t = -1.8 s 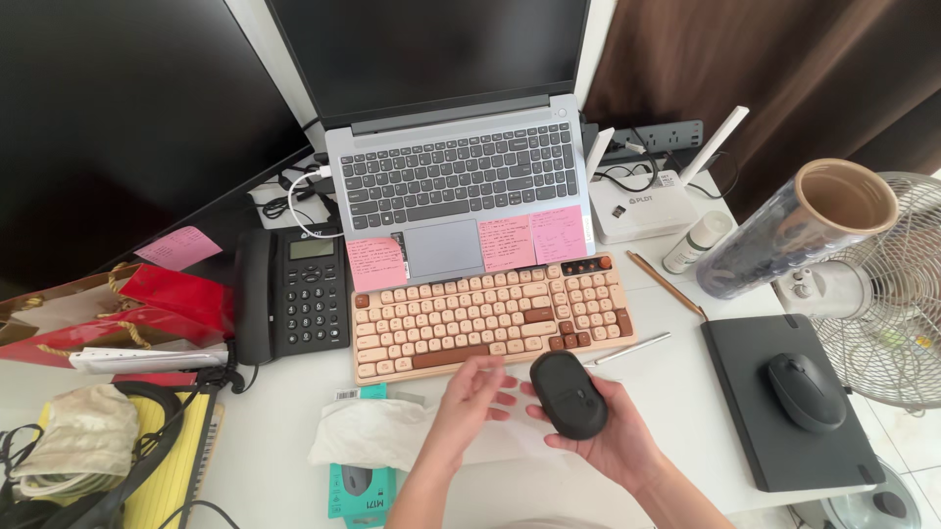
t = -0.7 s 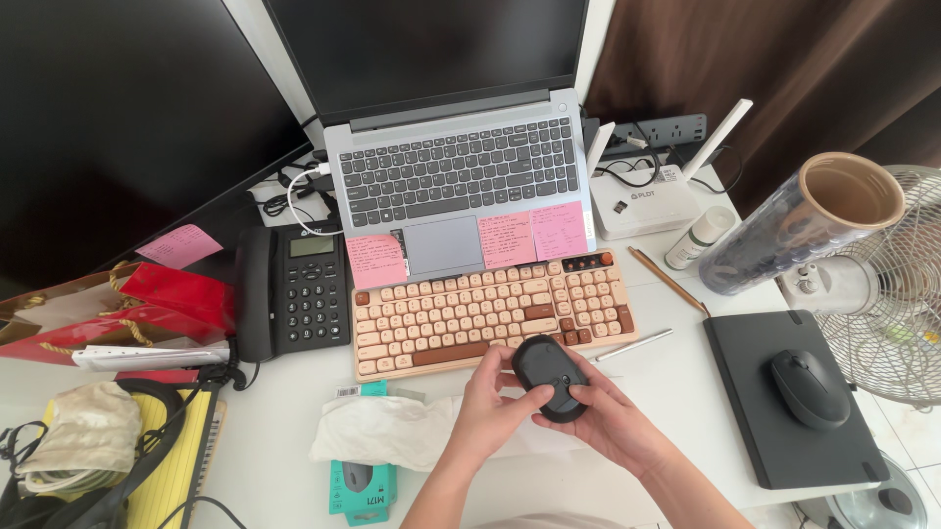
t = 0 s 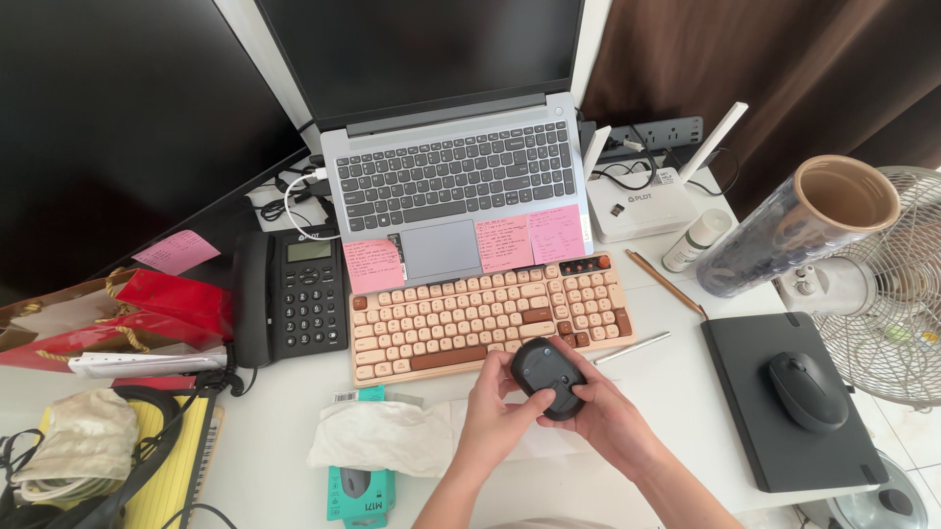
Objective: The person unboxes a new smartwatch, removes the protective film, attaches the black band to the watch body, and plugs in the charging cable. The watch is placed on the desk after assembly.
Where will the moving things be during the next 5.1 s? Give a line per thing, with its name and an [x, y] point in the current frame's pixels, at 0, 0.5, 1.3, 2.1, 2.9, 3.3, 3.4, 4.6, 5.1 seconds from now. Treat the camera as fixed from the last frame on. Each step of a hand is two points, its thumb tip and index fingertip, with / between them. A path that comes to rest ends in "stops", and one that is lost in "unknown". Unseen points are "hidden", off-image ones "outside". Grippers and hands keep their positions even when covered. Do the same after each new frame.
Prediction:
black wireless mouse with blue logo: [548, 378] [549, 387] [570, 420] [565, 422] [579, 420] [614, 405] [611, 416] [627, 415] [659, 409]
left hand: [551, 394]/[526, 368] [542, 403]/[525, 366] [503, 423]/[502, 389] [501, 423]/[499, 391] [482, 431]/[498, 398] [486, 435]/[497, 399] [487, 438]/[498, 401] [494, 438]/[500, 407] [513, 482]/[515, 403]
right hand: [580, 390]/[551, 340] [592, 371]/[551, 354] [557, 425]/[550, 399] [551, 436]/[541, 413] [566, 430]/[556, 402] [597, 417]/[608, 377] [592, 428]/[596, 391] [611, 422]/[627, 379] [640, 410]/[662, 378]

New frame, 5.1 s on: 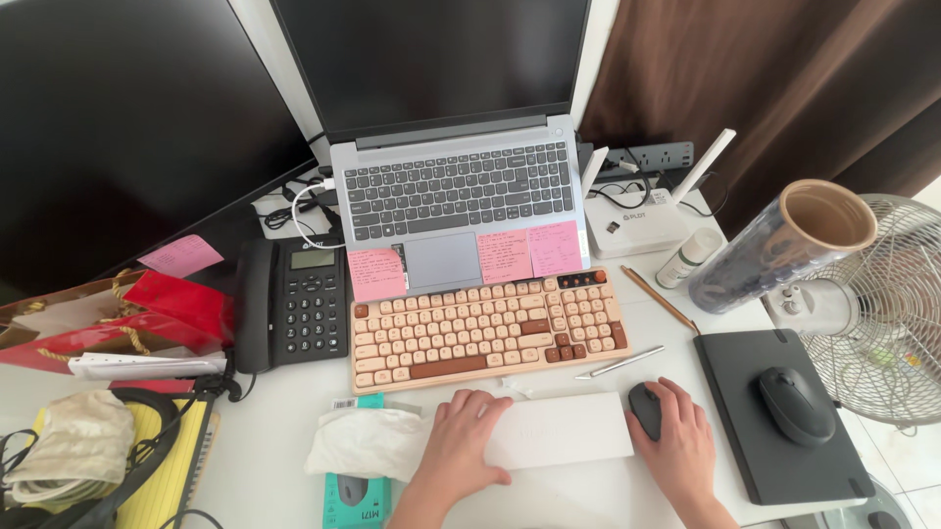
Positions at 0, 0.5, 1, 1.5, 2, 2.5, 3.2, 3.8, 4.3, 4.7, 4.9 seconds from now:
white outer packaging sleeve: [538, 432] [530, 436] [530, 440] [544, 437] [529, 445] [512, 437] [518, 451] [478, 432] [470, 418] stops
left hand: [503, 484]/[508, 405] [493, 470]/[507, 393] [494, 469]/[509, 393] [491, 471]/[492, 396] [492, 481]/[495, 405] [450, 478]/[435, 376] [474, 424]/[438, 393] [414, 403]/[401, 421] [389, 404]/[379, 420] [400, 405]/[382, 404] [436, 404]/[394, 398]
right hand: [630, 416]/[652, 384] [564, 458]/[561, 412] [538, 475]/[511, 410] [599, 469]/[557, 374] [576, 474]/[535, 397] [574, 461]/[551, 382] [565, 453]/[542, 415] [532, 430]/[538, 382] [598, 379]/[592, 373] [557, 417]/[574, 357] [546, 418]/[571, 354]

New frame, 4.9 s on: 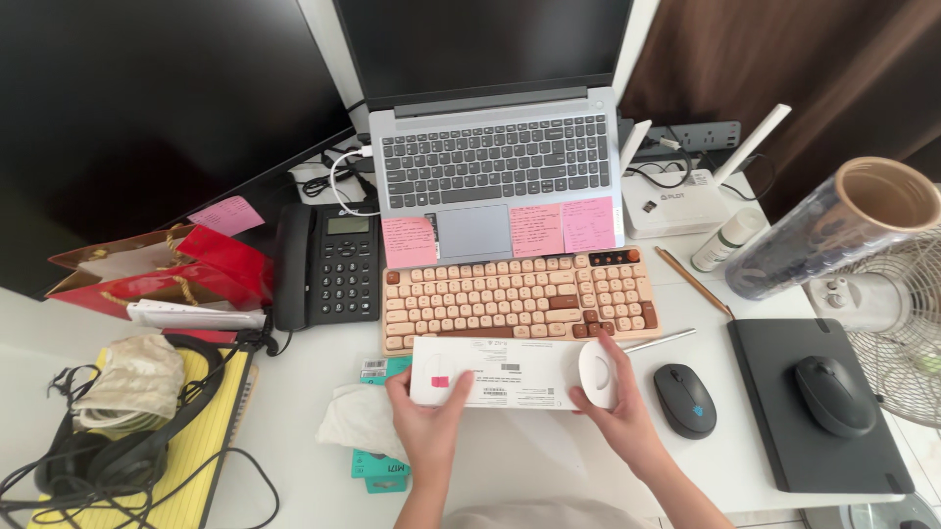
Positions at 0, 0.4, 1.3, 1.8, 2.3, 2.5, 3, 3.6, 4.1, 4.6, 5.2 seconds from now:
white outer packaging sleeve: [509, 373] [514, 371] [511, 370] [503, 379] [497, 385] [501, 386] [509, 389] [503, 388] [496, 393] [483, 388] [480, 387]
white box lid with watch picture: hidden hidden hidden hidden hidden hidden hidden [472, 366] [476, 368] [485, 376] [493, 368]
white inner watch box tray: hidden hidden hidden hidden hidden hidden hidden [477, 356] [481, 355] [489, 363] [497, 353]
left hand: [464, 370]/[423, 362] [480, 383]/[425, 346] [418, 368]/[417, 356] [391, 378]/[405, 366] [404, 365]/[411, 353] [414, 368]/[407, 369] [401, 377]/[406, 366] [384, 377]/[398, 361] [381, 367]/[406, 340] [377, 361]/[403, 334] [378, 363]/[384, 343]
right hand: [572, 390]/[600, 330] [584, 391]/[608, 329] [593, 389]/[620, 335] [590, 389]/[608, 339] [547, 441]/[535, 363] [550, 440]/[524, 383] [581, 357]/[551, 345] [525, 398]/[515, 379] [523, 398]/[506, 366] [536, 429]/[519, 375] [538, 394]/[543, 365]

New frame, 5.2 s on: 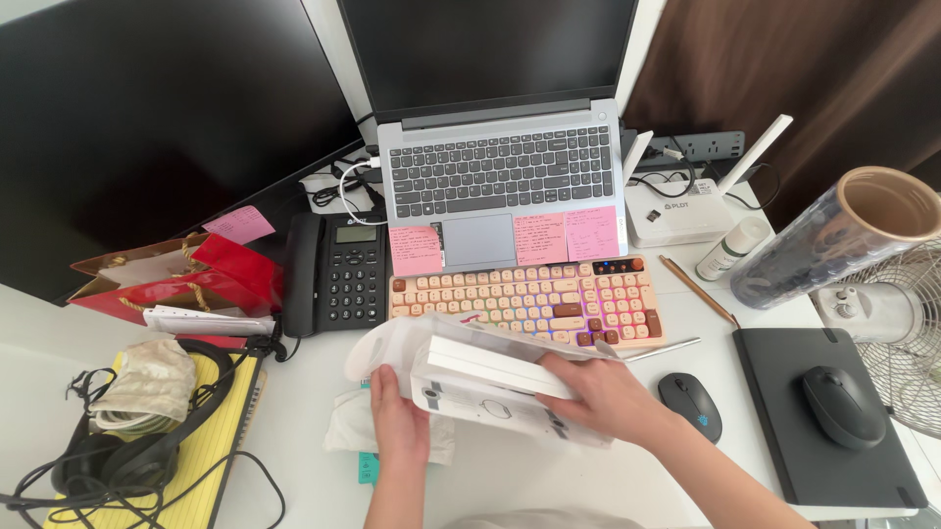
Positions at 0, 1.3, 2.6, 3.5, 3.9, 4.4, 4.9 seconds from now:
white outer packaging sleeve: [485, 394] [359, 404] [489, 331] stops
white box lid with watch picture: [497, 373] [532, 406] [529, 414] [538, 414] [536, 419] [533, 406] [526, 400]
white inner watch box tray: [501, 359] [528, 440] hidden hidden hidden hidden [534, 421]
left hand: [383, 368]/[390, 348] [214, 398]/[222, 385] [441, 378]/[366, 357] [503, 450]/[517, 381] [499, 456]/[515, 389] [500, 450]/[508, 375] [470, 446]/[480, 398]
right hand: [542, 400]/[547, 371] [561, 438]/[531, 410] [578, 367]/[592, 321] [570, 452]/[535, 377] [565, 456]/[530, 381] [566, 447]/[540, 372] [606, 392]/[574, 361]

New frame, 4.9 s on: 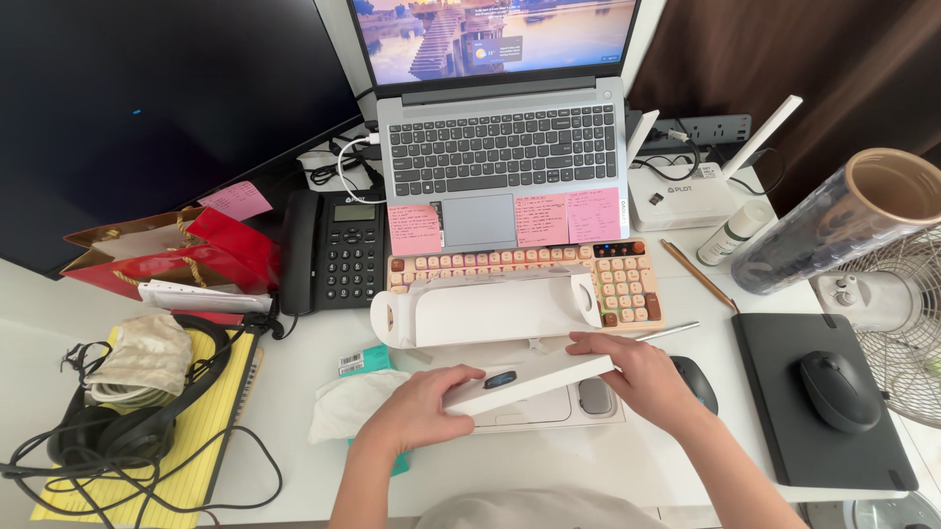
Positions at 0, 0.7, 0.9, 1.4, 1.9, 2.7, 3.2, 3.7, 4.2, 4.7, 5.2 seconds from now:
white box lid with watch picture: [523, 382] [441, 365] [432, 383] [439, 354] [454, 328] [448, 359] stops
watch body in gray protective cover: [594, 395] [595, 391] [594, 393] [595, 395] [594, 392] [547, 389] [555, 383] [549, 380] [543, 378] [541, 375] [526, 372]
left hand: [466, 427]/[477, 380] [414, 386]/[406, 373] [401, 396]/[397, 371] [413, 347]/[416, 327] [426, 322]/[434, 304] [555, 413]/[544, 371] [548, 402]/[547, 367] [535, 390]/[540, 364] [524, 384]/[531, 355] [518, 378]/[525, 368] [509, 376]/[517, 356]
right hand: [604, 376]/[572, 345] [591, 413]/[585, 377] [593, 417]/[585, 378] [595, 418]/[587, 380] [593, 412]/[592, 388] [553, 386]/[564, 381] [570, 373]/[566, 380] [568, 376]/[558, 374] [562, 372]/[558, 378] [561, 367]/[556, 374] [558, 373]/[546, 371]

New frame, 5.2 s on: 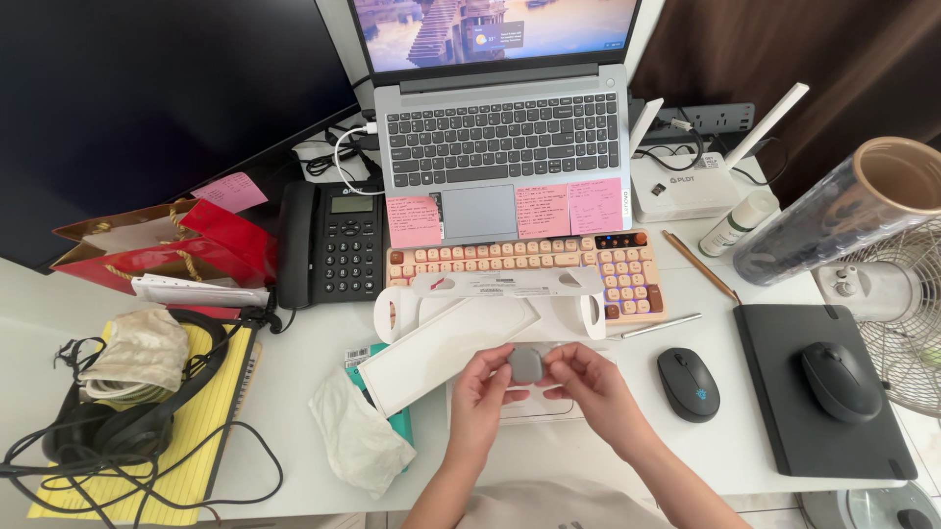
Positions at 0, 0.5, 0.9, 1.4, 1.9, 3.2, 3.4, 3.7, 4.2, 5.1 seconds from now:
watch body in gray protective cover: [525, 364] [526, 381] [529, 374] [530, 377] [531, 381] [533, 384] [526, 384] [532, 378] [528, 378] [525, 377]
left hand: [507, 369]/[515, 349] [514, 373]/[524, 360] [532, 374]/[529, 362] [542, 391]/[528, 364] [546, 394]/[523, 365] [544, 400]/[522, 366] [545, 398]/[515, 366] [548, 392]/[524, 367] [539, 388]/[514, 351] [537, 395]/[520, 352]
right hand: [556, 365]/[545, 363] [536, 388]/[529, 367] [538, 390]/[529, 353] [547, 386]/[529, 356] [547, 387]/[527, 357] [549, 386]/[537, 360] [549, 386]/[539, 385] [549, 380]/[548, 392] [542, 382]/[544, 394] [541, 384]/[537, 388]

